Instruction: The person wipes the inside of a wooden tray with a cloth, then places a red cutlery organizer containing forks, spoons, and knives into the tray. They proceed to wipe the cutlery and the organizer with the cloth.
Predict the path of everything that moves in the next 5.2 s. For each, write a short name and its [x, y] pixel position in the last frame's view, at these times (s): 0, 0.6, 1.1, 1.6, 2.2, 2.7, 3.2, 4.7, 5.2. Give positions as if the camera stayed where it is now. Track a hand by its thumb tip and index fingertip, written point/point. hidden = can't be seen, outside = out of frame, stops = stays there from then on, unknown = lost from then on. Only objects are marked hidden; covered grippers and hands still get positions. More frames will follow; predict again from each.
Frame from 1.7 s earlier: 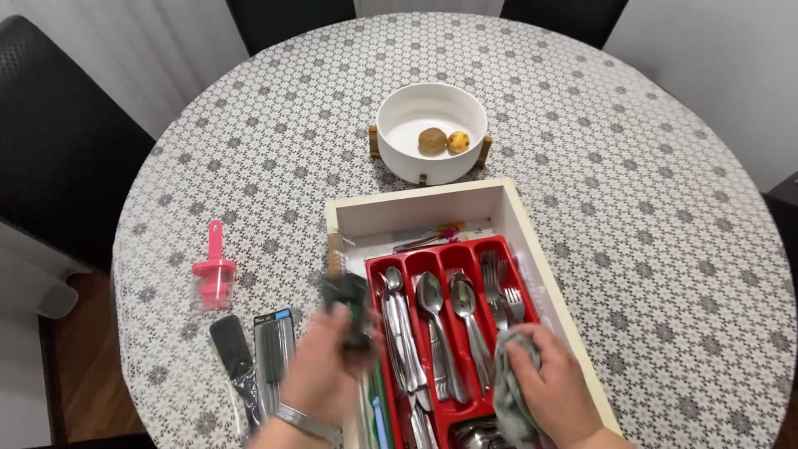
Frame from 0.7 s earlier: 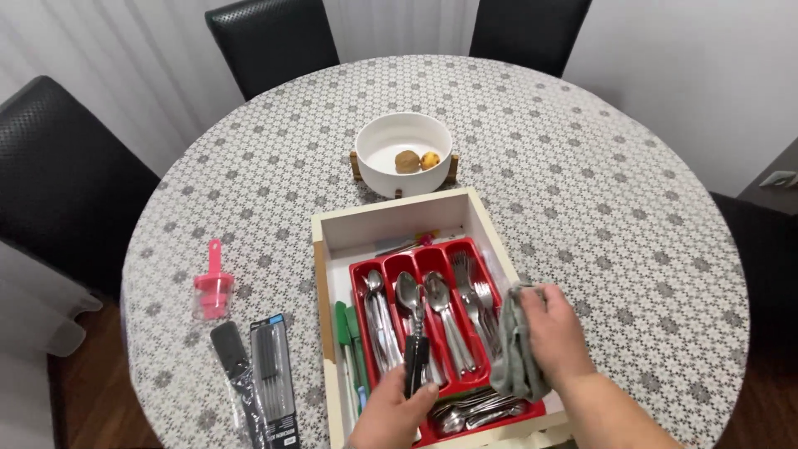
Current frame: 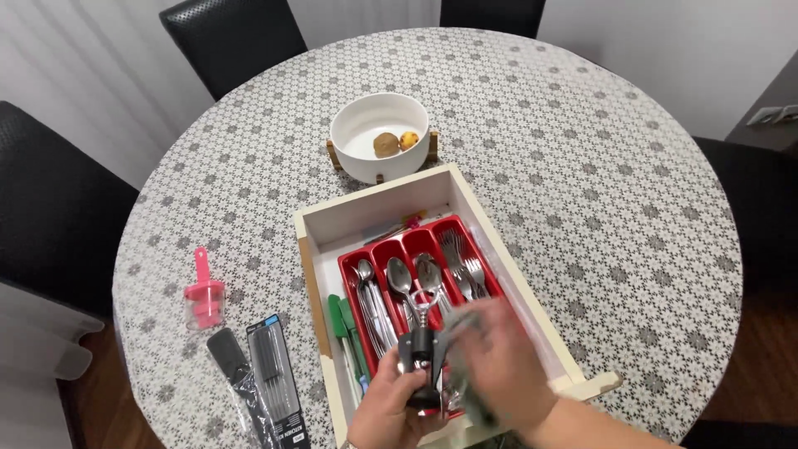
black and metal wing corkscrew: [423, 352] [438, 371] [442, 364] [446, 366] [443, 359] [447, 362] [429, 348] [431, 313] [400, 308]
grey-green cloth: [461, 368] [442, 330] [434, 316] [505, 289] [451, 303] [456, 313] [514, 318] [540, 366] [532, 390]
left hand: [431, 374]/[424, 345] [447, 399]/[439, 339] [450, 388]/[444, 337] [451, 386]/[442, 338] [451, 381]/[445, 350] [454, 382]/[445, 353] [442, 361]/[438, 347] [419, 349]/[426, 334] [419, 317]/[415, 316]
right hand: [455, 331]/[453, 332] [448, 320]/[450, 318] [453, 321]/[444, 308] [512, 263]/[504, 258] [444, 303]/[458, 300] [456, 312]/[462, 322] [496, 266]/[496, 278] [494, 309]/[489, 332] [476, 330]/[475, 359]

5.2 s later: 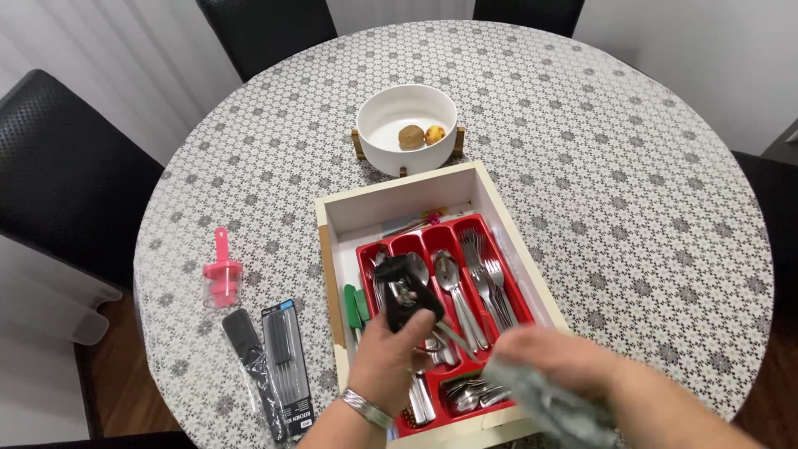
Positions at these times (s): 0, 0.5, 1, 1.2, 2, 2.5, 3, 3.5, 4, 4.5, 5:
black and metal wing corkscrew: [418, 306] [422, 306] [438, 304] [432, 306] [429, 292] [442, 297] [436, 326] [435, 316] [430, 289] [432, 198] [450, 196]
grey-green cloth: [549, 402] [507, 383] [462, 365] [491, 367] [518, 403] [526, 402] [542, 421] [556, 393] [525, 359] [506, 327] [494, 323]
left hand: [437, 317]/[432, 315] [403, 291]/[415, 319] [418, 298]/[437, 328] [424, 309]/[430, 316] [429, 325]/[414, 286] [434, 315]/[458, 339] [394, 309]/[384, 318] [447, 353]/[435, 292] [442, 319]/[430, 269] [432, 215]/[423, 196] [448, 202]/[446, 191]
right hand: [494, 335]/[491, 364] [470, 345]/[481, 347] [448, 340]/[448, 327] [459, 331]/[466, 328] [469, 354]/[476, 370] [476, 357]/[488, 373] [489, 397]/[515, 409] [498, 360]/[503, 373] [495, 301]/[490, 329] [502, 300]/[500, 317] [490, 305]/[498, 318]

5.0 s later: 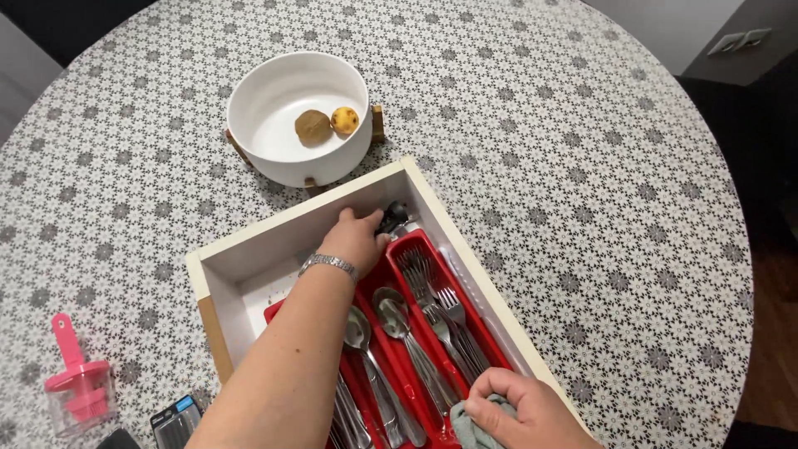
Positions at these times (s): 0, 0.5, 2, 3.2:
grey-green cloth: [476, 427] [480, 436] outside outside
clear container with pink lid and handle: [80, 383] [80, 383] outside outside
left hand: [387, 234]/[382, 213] [392, 249]/[360, 230] outside/[349, 428] outside
right hand: [466, 398]/[480, 415] [465, 399]/[474, 414] [457, 443]/[422, 422] outside/[441, 438]

